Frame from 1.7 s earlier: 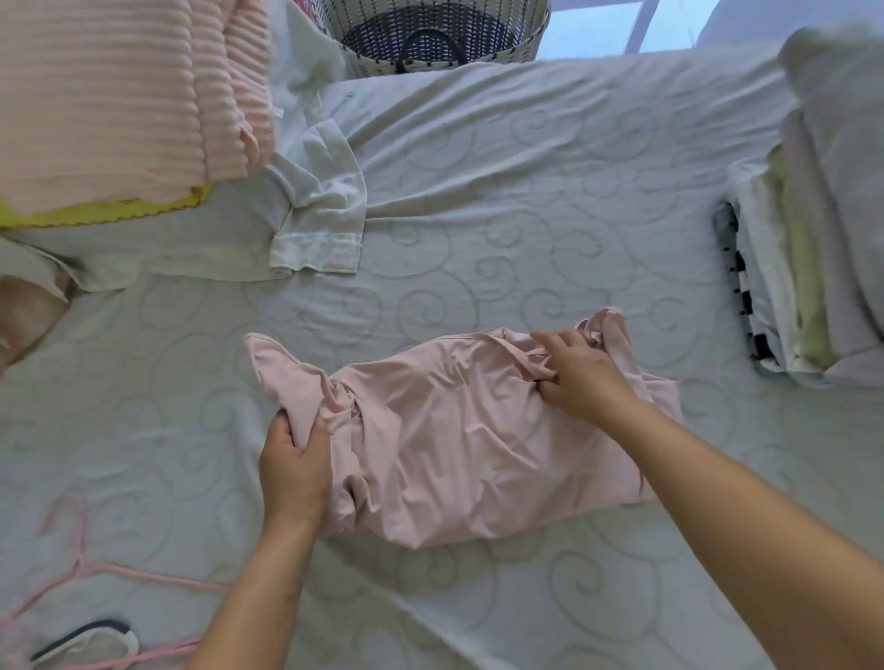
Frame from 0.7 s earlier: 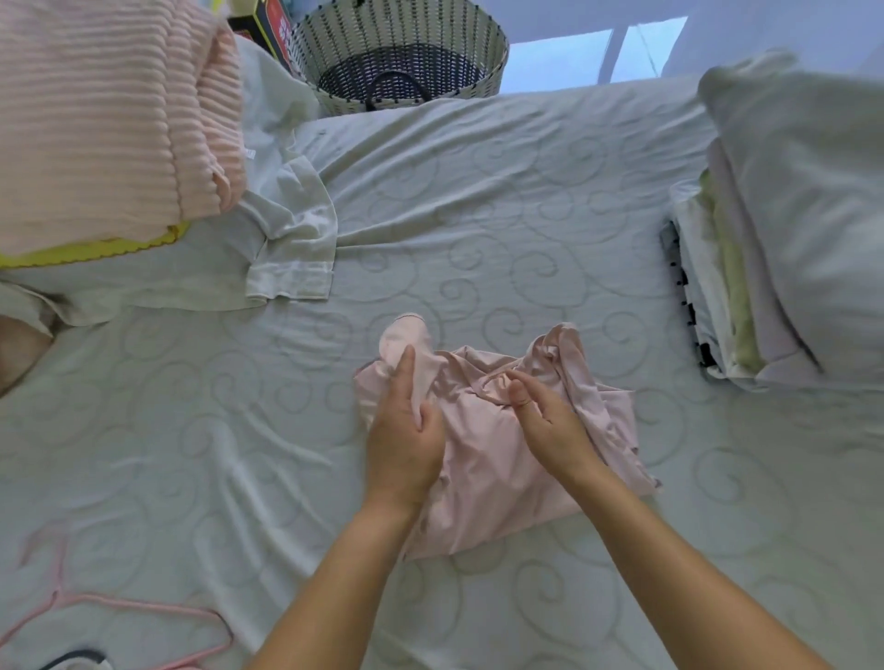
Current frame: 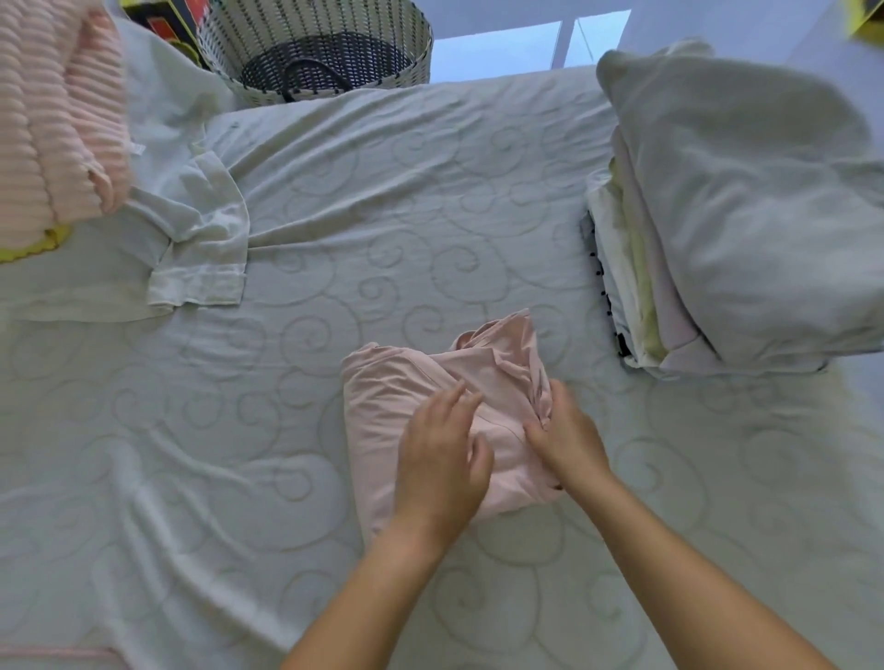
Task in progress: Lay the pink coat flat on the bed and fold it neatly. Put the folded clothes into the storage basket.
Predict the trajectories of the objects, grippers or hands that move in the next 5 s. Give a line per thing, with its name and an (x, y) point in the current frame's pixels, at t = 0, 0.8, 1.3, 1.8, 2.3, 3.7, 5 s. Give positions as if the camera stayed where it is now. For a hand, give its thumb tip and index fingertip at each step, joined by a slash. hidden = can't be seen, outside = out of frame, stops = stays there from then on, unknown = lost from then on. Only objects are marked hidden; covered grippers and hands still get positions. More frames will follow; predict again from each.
pink coat: (453, 421) (446, 440) (422, 453) (594, 313) (799, 182) (784, 184) (784, 184)
left hand: (479, 435)/(473, 388) (396, 445)/(325, 413) (386, 449)/(373, 395) (575, 318)/(479, 181) (803, 170)/(698, 103) (798, 505)/(729, 383) unknown
right hand: (528, 421)/(537, 393) (507, 425)/(562, 373) (491, 438)/(474, 402) (757, 272)/(733, 174) outside outside unknown

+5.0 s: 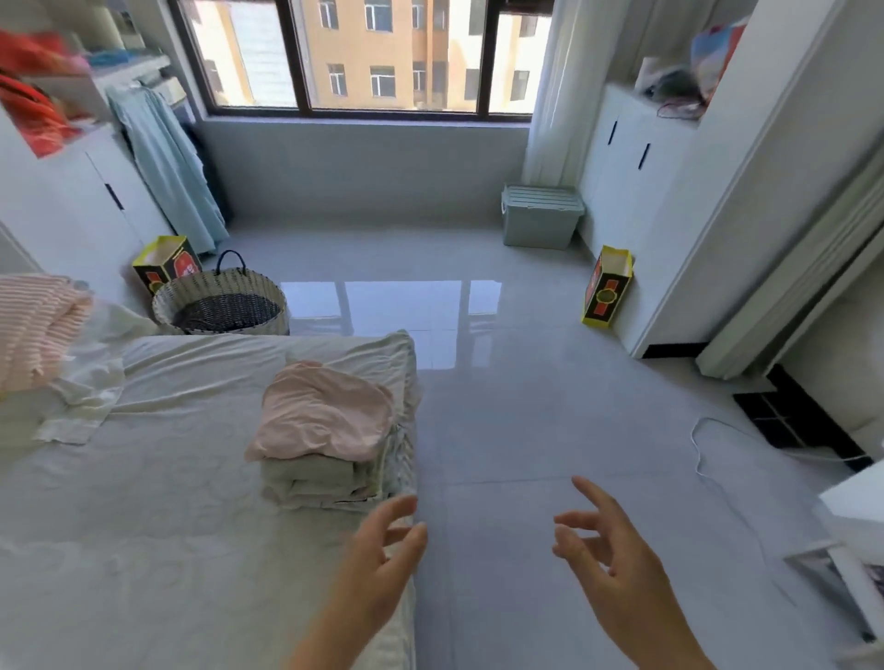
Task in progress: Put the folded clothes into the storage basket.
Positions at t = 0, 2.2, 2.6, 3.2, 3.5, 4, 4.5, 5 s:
pink coat: (325, 413) hidden hidden (330, 424) (335, 435) (323, 404) (327, 417) (331, 427)

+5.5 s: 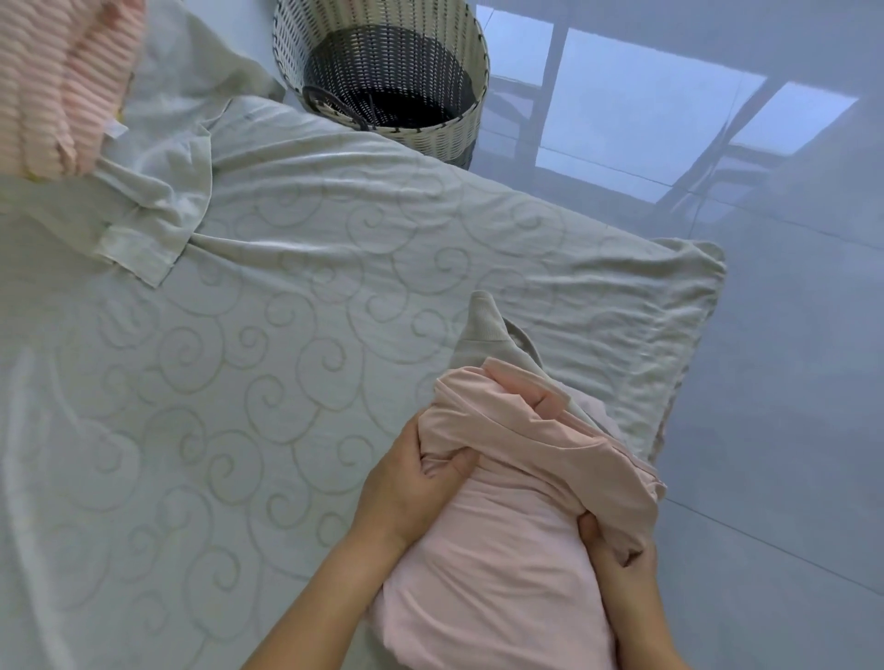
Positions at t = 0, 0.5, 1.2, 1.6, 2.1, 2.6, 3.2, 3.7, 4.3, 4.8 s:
pink coat: (518, 525) (529, 547) (512, 556) (513, 549) (512, 544) (539, 564) (546, 545) (554, 545) (471, 575) (471, 575)
folded grey and lilac clothes: (495, 340) (495, 340) (495, 340) (495, 340) (495, 340) (495, 340) (520, 348) (521, 350) (434, 398) (431, 414)
left hand: (479, 453)/(456, 413) (481, 507)/(468, 408) (447, 520)/(466, 458) (468, 528)/(463, 430) (476, 536)/(448, 420) (508, 557)/(479, 428) (526, 515)/(462, 397) (533, 506)/(476, 392) (451, 570)/(386, 446) (429, 569)/(384, 468)
right hand: (577, 505)/(615, 489) (585, 567)/(658, 516) (560, 608)/(594, 536) (564, 579)/(589, 513) (558, 545)/(587, 499) (588, 555)/(613, 521) (592, 553)/(609, 513) (595, 550)/(635, 520) (530, 569)/(535, 533) (522, 574)/(566, 517)

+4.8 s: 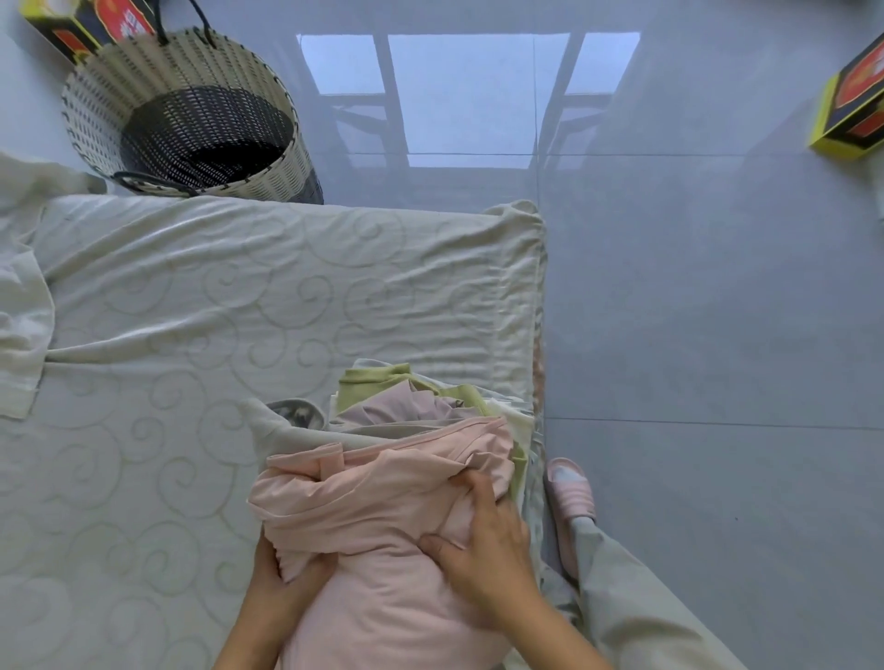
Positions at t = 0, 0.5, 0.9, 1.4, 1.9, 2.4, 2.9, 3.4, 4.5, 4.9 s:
pink coat: (387, 553) (323, 574) (336, 580) (333, 579) (348, 558) (519, 284) (571, 12) outside (153, 60) (222, 154)
folded grey and lilac clothes: (311, 432) (215, 486) (216, 478) (175, 473) (137, 444) (327, 104) (673, 52) outside (204, 32) (260, 140)
left hand: (337, 562)/(294, 496) (265, 613)/(239, 571) (276, 587)/(248, 550) (276, 607)/(168, 554) (296, 609)/(233, 524) (491, 289)/(421, 199) outside outside (133, 62)/(83, 55) (216, 159)/(176, 161)
right hand: (424, 533)/(458, 471) (353, 560)/(364, 502) (353, 542)/(379, 470) (377, 509)/(386, 454) (397, 474)/(380, 441) (569, 226)/(565, 174) outside outside (159, 44)/(125, 20) (217, 137)/(199, 130)

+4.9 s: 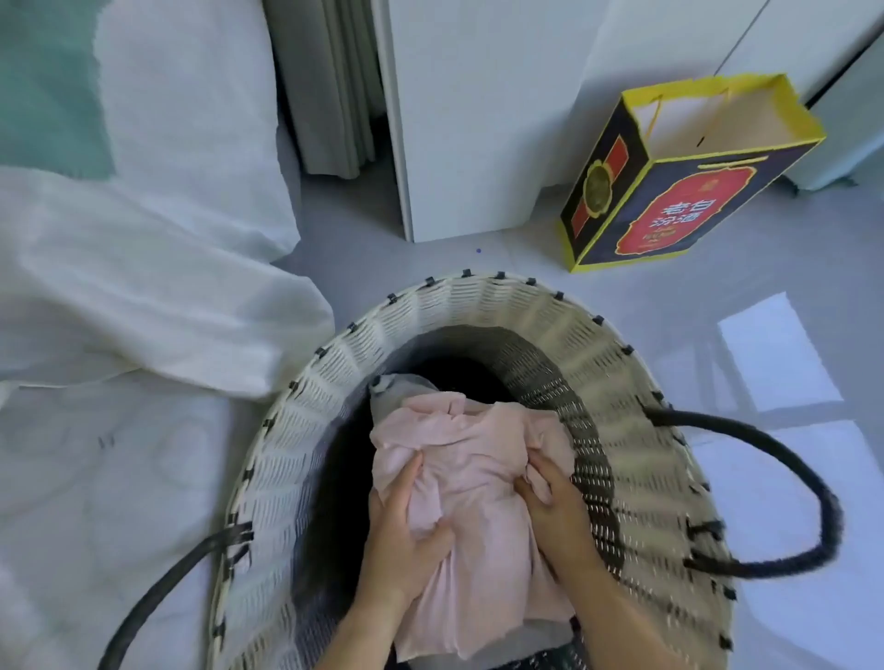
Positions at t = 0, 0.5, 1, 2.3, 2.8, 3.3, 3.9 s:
pink coat: (474, 518) (457, 508) (456, 497) (459, 507) stops
folded grey and lilac clothes: (511, 645) (462, 609) (442, 604) (455, 604) (455, 604) (455, 604) hidden
left hand: (453, 520)/(422, 450) (431, 512)/(415, 456) (439, 499)/(436, 455) outside unknown
right hand: (514, 478)/(513, 450) (485, 479)/(490, 460) (445, 510)/(475, 463) outside unknown

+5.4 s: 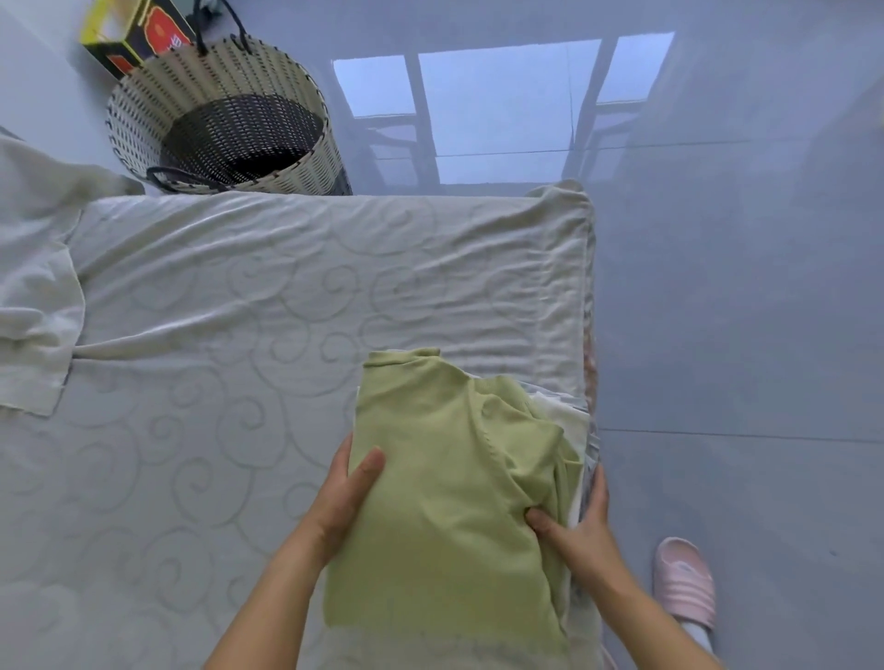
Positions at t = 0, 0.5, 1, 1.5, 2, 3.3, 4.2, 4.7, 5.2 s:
folded green and white clothes: (453, 497) (469, 508) (469, 505) (466, 501) (465, 499) (431, 478) (651, 91) (451, 2) (321, 24)
left hand: (390, 448)/(380, 428) (409, 475)/(354, 410) (396, 500)/(390, 432) (398, 480)/(355, 421) (407, 484)/(360, 436) (431, 480)/(313, 383) outside outside outside
right hand: (527, 525)/(591, 449) (525, 530)/(584, 440) (512, 495)/(585, 434) (494, 510)/(610, 450) (497, 518)/(562, 454) (496, 485)/(533, 371) (722, 27)/outside outside outside

